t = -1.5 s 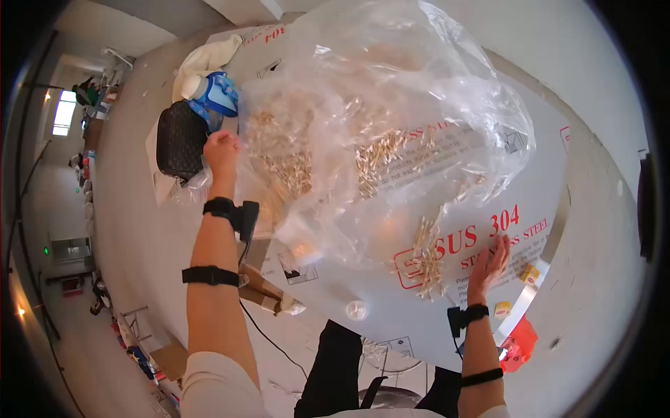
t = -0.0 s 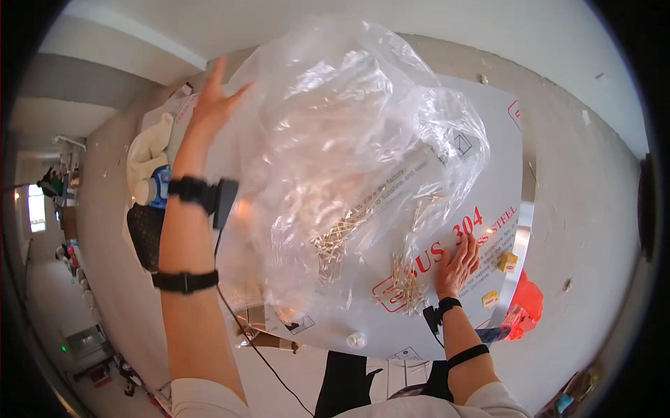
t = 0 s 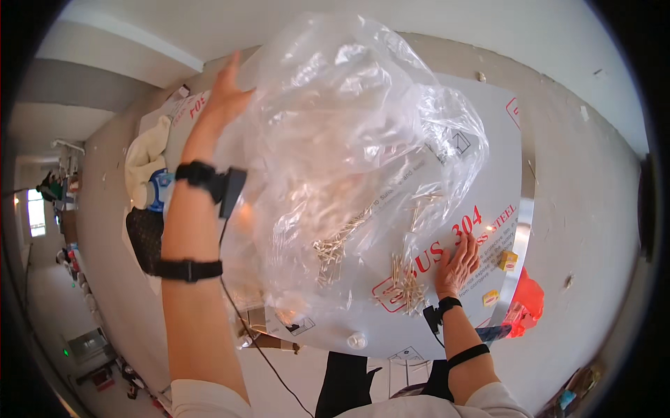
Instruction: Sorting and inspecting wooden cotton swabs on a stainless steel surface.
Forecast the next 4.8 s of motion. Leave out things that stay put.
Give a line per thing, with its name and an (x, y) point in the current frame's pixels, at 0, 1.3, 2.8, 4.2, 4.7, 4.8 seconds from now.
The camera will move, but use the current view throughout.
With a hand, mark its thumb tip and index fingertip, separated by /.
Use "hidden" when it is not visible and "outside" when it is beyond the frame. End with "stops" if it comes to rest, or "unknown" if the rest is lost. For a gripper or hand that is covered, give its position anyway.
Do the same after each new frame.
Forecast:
large clear plastic bag: (351, 155) (303, 175) stops
heap of wooden cotton swabs: (325, 214) (325, 214) (331, 204) (347, 206) (340, 209) (346, 213)
left hand: (259, 78)/(236, 49) (75, 198)/(69, 178) (297, 226)/(278, 196) (336, 219)/(324, 196) (310, 231)/(305, 219) (340, 241)/(332, 226)

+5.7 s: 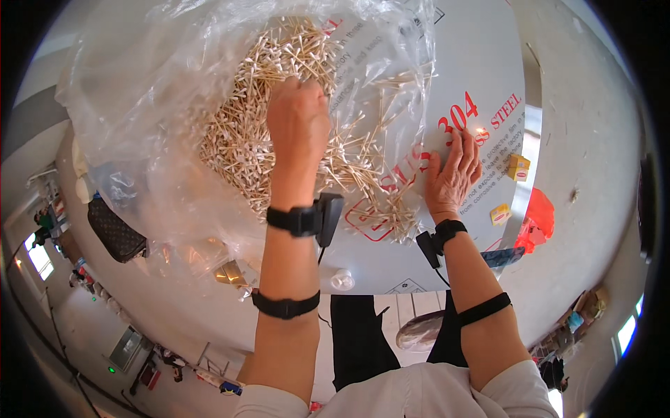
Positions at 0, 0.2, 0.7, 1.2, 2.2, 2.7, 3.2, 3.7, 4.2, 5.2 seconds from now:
heap of wooden cotton swabs: (267, 115) (267, 115) (267, 115) (267, 115) (267, 115) (267, 115) (267, 115) (277, 127) (278, 136) (284, 122)
left hand: (318, 102)/(318, 100) (318, 96)/(317, 99) (316, 101)/(316, 100) (306, 89)/(302, 90) (412, 290)/(407, 284) (406, 291)/(406, 290) (368, 303)/(367, 297) (264, 154)/(253, 123) (320, 189)/(315, 160) (297, 85)/(265, 69)
right hand: (437, 155)/(457, 131) (437, 156)/(456, 131) (435, 154)/(455, 131) (434, 155)/(453, 132) (439, 135)/(459, 114) (441, 136)/(461, 115) (436, 144)/(457, 121) (435, 149)/(456, 125) unknown

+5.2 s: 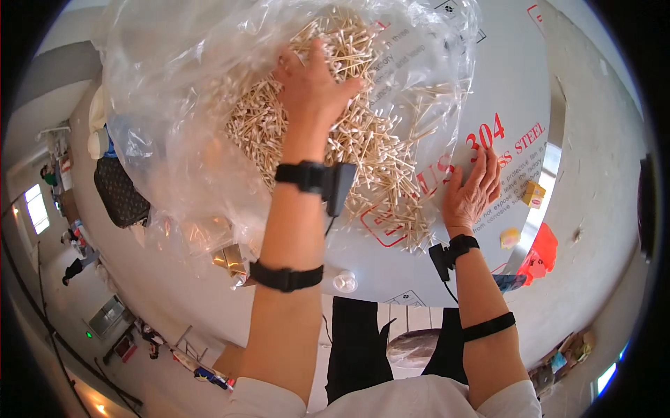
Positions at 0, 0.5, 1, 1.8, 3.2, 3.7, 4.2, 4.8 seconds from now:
heap of wooden cotton swabs: (319, 113) (331, 118) (316, 119) (329, 120) (338, 130) (341, 135) (353, 130) (333, 129)
left hand: (339, 79)/(311, 57) (349, 117)/(316, 89) (237, 98)/(216, 88) (274, 38)/(249, 26) (272, 108)/(253, 92) (279, 186)/(259, 151) (307, 165)/(294, 124) (236, 77)/(218, 78)

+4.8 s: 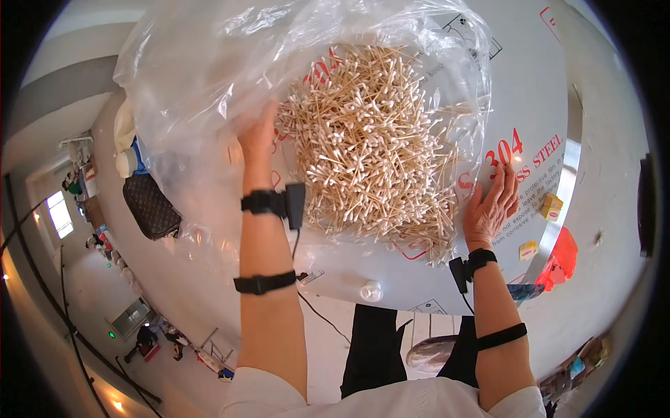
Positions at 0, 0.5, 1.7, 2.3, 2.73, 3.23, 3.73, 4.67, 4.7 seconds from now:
heap of wooden cotton swabs: (366, 148) (366, 148) (398, 156) (380, 157) (364, 148) (360, 147) (368, 160) (362, 156) (358, 159)
left hand: (271, 99)/(253, 98) (272, 77)/(261, 76) (373, 112)/(371, 102) (318, 162)/(304, 144) (337, 115)/(332, 108) (305, 131)/(307, 123) (289, 146)/(298, 140) (321, 136)/(321, 125) (314, 140)/(314, 127)
right hand: (479, 184)/(502, 164) (480, 187)/(502, 166) (480, 193)/(502, 172) (491, 181)/(507, 164) (356, 123)/(381, 89) (372, 120)/(390, 96) (422, 114)/(429, 96) (368, 138)/(366, 108) (367, 143)/(363, 106)

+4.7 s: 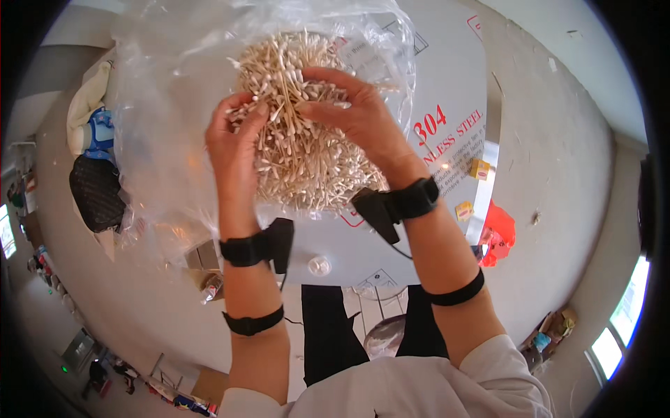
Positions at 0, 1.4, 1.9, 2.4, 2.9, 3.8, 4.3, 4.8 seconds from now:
large clear plastic bag: (262, 108) (262, 108) (262, 108) (262, 108) (262, 108) (262, 108) (266, 81) (237, 76)
heap of wooden cotton swabs: (298, 117) (333, 138) (315, 139) (317, 140) (322, 145) (331, 151) stops
left hand: (259, 104)/(256, 98) (309, 152)/(284, 133) (240, 97)/(226, 79) (286, 113)/(284, 94) (295, 124)/(295, 110) (239, 82)/(231, 75) (273, 61)/(260, 43) (204, 1)/outside
right hand: (308, 100)/(304, 74) (399, 141)/(398, 120) (341, 80)/(346, 65) (315, 117)/(302, 95) (319, 121)/(315, 111) (396, 125)/(393, 112) (442, 152)/(457, 135) (432, 153)/(447, 133)

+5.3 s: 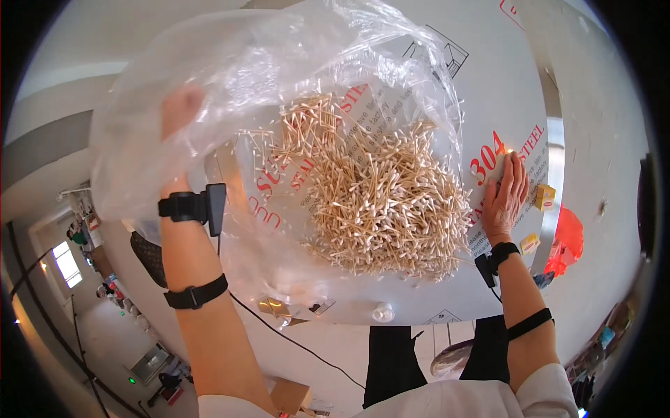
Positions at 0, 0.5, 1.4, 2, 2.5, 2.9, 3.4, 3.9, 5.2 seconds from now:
large clear plastic bag: (272, 136) (280, 142) (288, 158) (284, 154) (299, 152) stops
left hand: (186, 97)/(180, 101) (227, 138)/(214, 126) (237, 182)/(235, 180) (207, 180)/(198, 175) (247, 188)/(247, 186) (282, 180)/(275, 180) (335, 171)/(320, 157) (355, 176)/(346, 170) (355, 177)/(347, 167)

